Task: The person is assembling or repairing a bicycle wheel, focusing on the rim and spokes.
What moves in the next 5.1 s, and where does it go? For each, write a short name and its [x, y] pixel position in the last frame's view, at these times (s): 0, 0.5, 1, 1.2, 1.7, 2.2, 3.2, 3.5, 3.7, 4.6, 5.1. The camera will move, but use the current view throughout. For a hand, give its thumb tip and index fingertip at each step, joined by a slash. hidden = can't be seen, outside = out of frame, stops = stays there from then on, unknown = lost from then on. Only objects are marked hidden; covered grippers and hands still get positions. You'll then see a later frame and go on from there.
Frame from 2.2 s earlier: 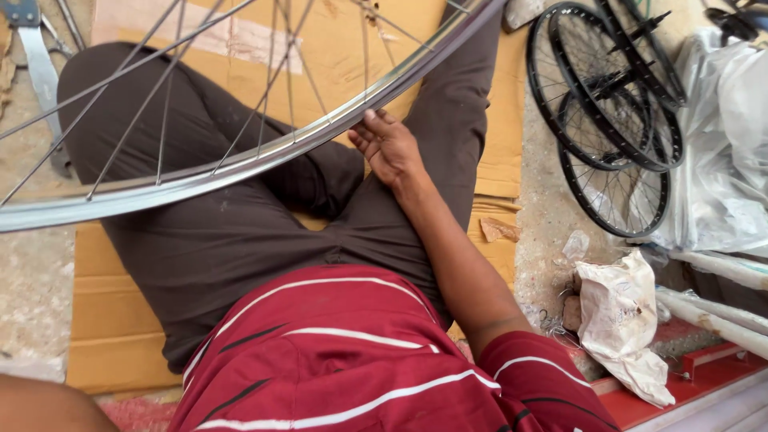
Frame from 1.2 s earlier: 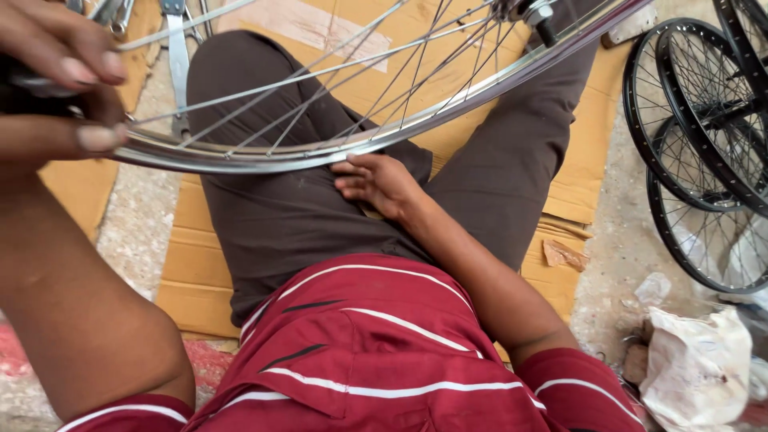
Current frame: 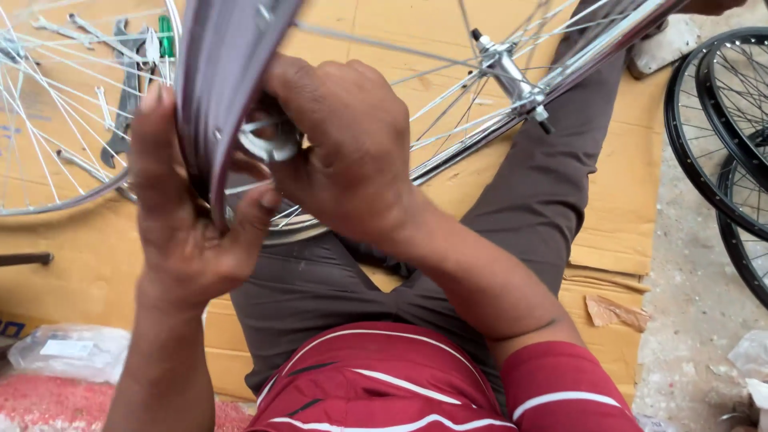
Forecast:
chrome spoked bicycle wheel: [506, 74] [488, 77] [480, 70] [473, 80] [465, 78] [469, 89] [470, 81] [474, 74] [468, 76] [476, 97] [463, 97]
round metal spoke wrench: [269, 137] [263, 125] [249, 110] [271, 128] [313, 161] [261, 156] [270, 160] [267, 150] [249, 150] [284, 181] [271, 189]
left hand: [269, 183]/[142, 93] [251, 175]/[201, 136] [261, 193]/[190, 154] [268, 195]/[213, 163] [263, 187]/[203, 146] [260, 188]/[192, 142] [268, 188]/[217, 138] [263, 183]/[212, 133] [262, 185]/[211, 138] [272, 205]/[230, 164] [289, 220]/[196, 198]
right hand: [254, 138]/[240, 65] [257, 154]/[258, 40] [269, 127]/[243, 67] [269, 146]/[253, 85] [310, 185]/[292, 115] [262, 172]/[259, 111] [283, 170]/[270, 128] [270, 162]/[256, 100] [253, 188]/[251, 150] [284, 186]/[291, 152] [278, 194]/[258, 169]

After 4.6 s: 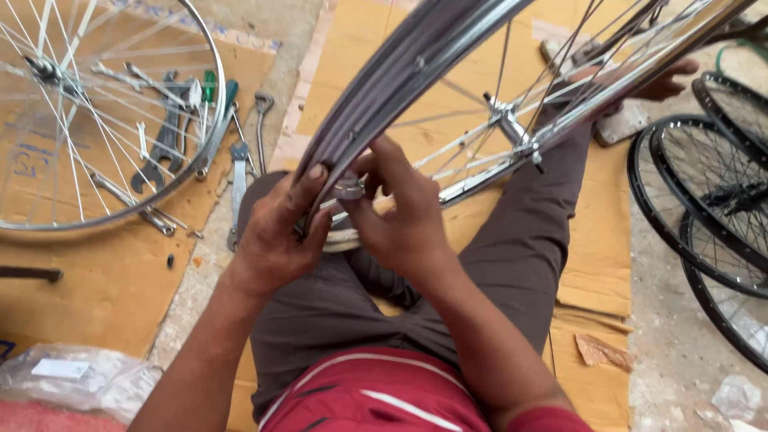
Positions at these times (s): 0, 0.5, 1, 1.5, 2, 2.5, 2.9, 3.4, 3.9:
chrome spoked bicycle wheel: [509, 127] [499, 126] [516, 130] [495, 110] [483, 101] [490, 109] [511, 124] [517, 116] [520, 117]
round metal spoke wrench: [348, 187] [343, 189] [381, 150] hidden hidden hidden [393, 182] [382, 165] [341, 172]
left hand: [329, 210]/[318, 165] [340, 225]/[296, 187] [336, 213]/[312, 139] [324, 200]/[309, 172] [344, 205]/[345, 195] [344, 203]/[343, 194] [322, 193]/[328, 191] [305, 184]/[300, 181] [308, 179]/[300, 165]
right hand: [345, 192]/[358, 163] [344, 196]/[340, 170] [387, 163]/[398, 144] [389, 172]/[392, 157] [403, 195]/[410, 169] [392, 201]/[402, 172] [386, 200]/[401, 169] [374, 196]/[399, 149] [354, 161]/[345, 166]

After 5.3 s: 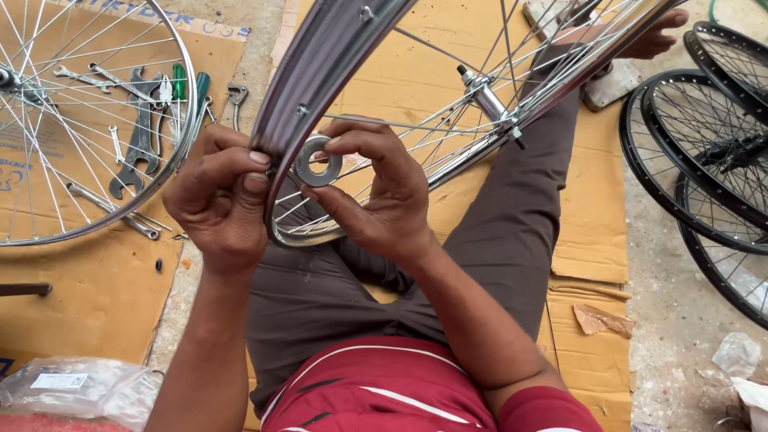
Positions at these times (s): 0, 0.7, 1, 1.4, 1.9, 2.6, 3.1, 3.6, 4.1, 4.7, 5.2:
round metal spoke wrench: [318, 161] [309, 162] [298, 166] [304, 172] [297, 168] [302, 168] [296, 173] [318, 175] [355, 164] [306, 160] [310, 175]
left hand: [267, 172]/[262, 161] [262, 171]/[259, 162] [267, 172]/[266, 162] [273, 169]/[268, 159] [259, 165]/[257, 159] [263, 169]/[258, 166] [265, 171]/[260, 163] [272, 201]/[260, 153] [279, 187]/[301, 189] [254, 168]/[267, 160] [259, 167]/[265, 158]
right hand: [310, 194]/[333, 147] [321, 187]/[304, 149] [306, 154]/[297, 144] [293, 177]/[294, 141] [300, 194]/[309, 154] [303, 185]/[310, 135] [289, 190]/[289, 135] [312, 205]/[324, 162] [344, 193]/[359, 158] [306, 193]/[311, 162] [312, 179]/[309, 149]

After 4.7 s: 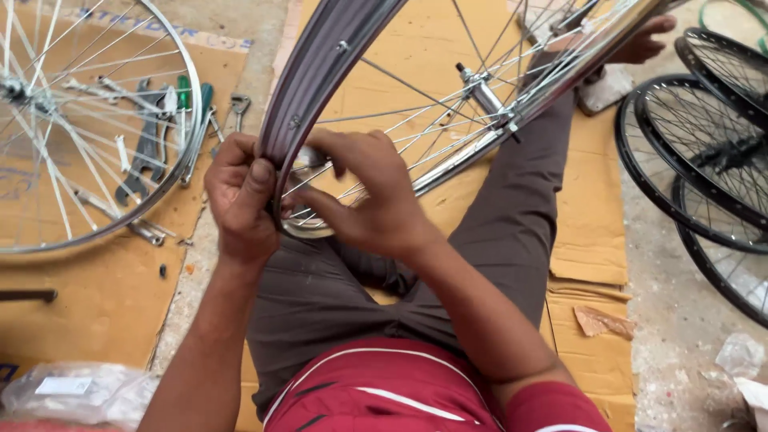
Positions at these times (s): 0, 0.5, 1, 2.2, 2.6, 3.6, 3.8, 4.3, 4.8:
chrome spoked bicycle wheel: [484, 96] [484, 95] [477, 96] [487, 96] [494, 102] [483, 113] [480, 102] [482, 108] [490, 112]
round metal spoke wrench: [308, 157] [313, 173] [301, 165] [314, 146] [323, 127] [334, 139] [397, 122] [315, 143] [304, 157]
left hand: [259, 165]/[271, 159] [263, 164]/[269, 157] [257, 163]/[266, 153] [271, 121]/[262, 104] [273, 122]/[264, 100] [281, 113]/[267, 96] [269, 153]/[276, 153] [265, 138]/[275, 174] [244, 140]/[246, 135]
right hand: [308, 189]/[313, 158] [315, 177]/[311, 148] [305, 193]/[309, 146] [304, 159]/[306, 101] [297, 177]/[308, 111] [326, 165]/[344, 129] [376, 157]/[399, 136] [314, 152]/[305, 132] [308, 163]/[309, 126]

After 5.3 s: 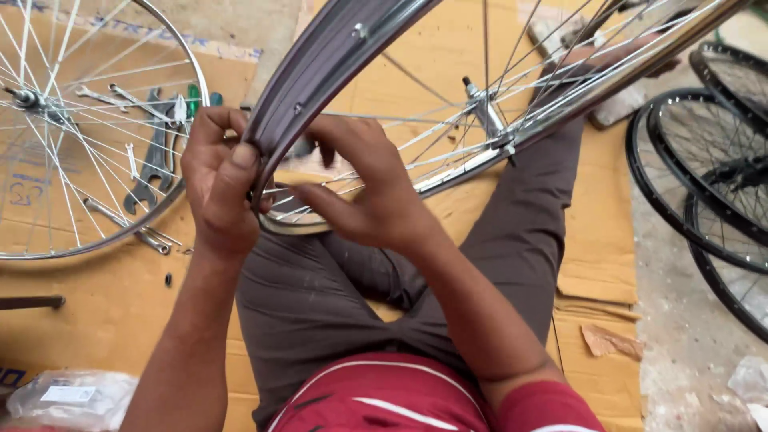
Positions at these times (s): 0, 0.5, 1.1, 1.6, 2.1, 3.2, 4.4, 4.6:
chrome spoked bicycle wheel: [486, 115] [481, 116] [479, 117] [470, 124] [460, 122] [493, 121] [470, 115] [477, 117]
round metal spoke wrench: [301, 146] [304, 161] [304, 161] [302, 166] [282, 167] [327, 185] [298, 187] [307, 190]
left hand: [245, 147]/[249, 133] [251, 149]/[253, 135] [250, 150]/[253, 133] [246, 156]/[250, 137] [241, 152]/[247, 140] [282, 176]/[303, 179] [258, 169]/[253, 154] [264, 164]/[258, 152]
right hand: [309, 154]/[298, 128] [304, 162]/[297, 136] [303, 157]/[296, 138] [300, 158]/[296, 136] [288, 185]/[298, 165] [331, 189]/[333, 169] [301, 204]/[309, 166] [299, 200]/[298, 160]

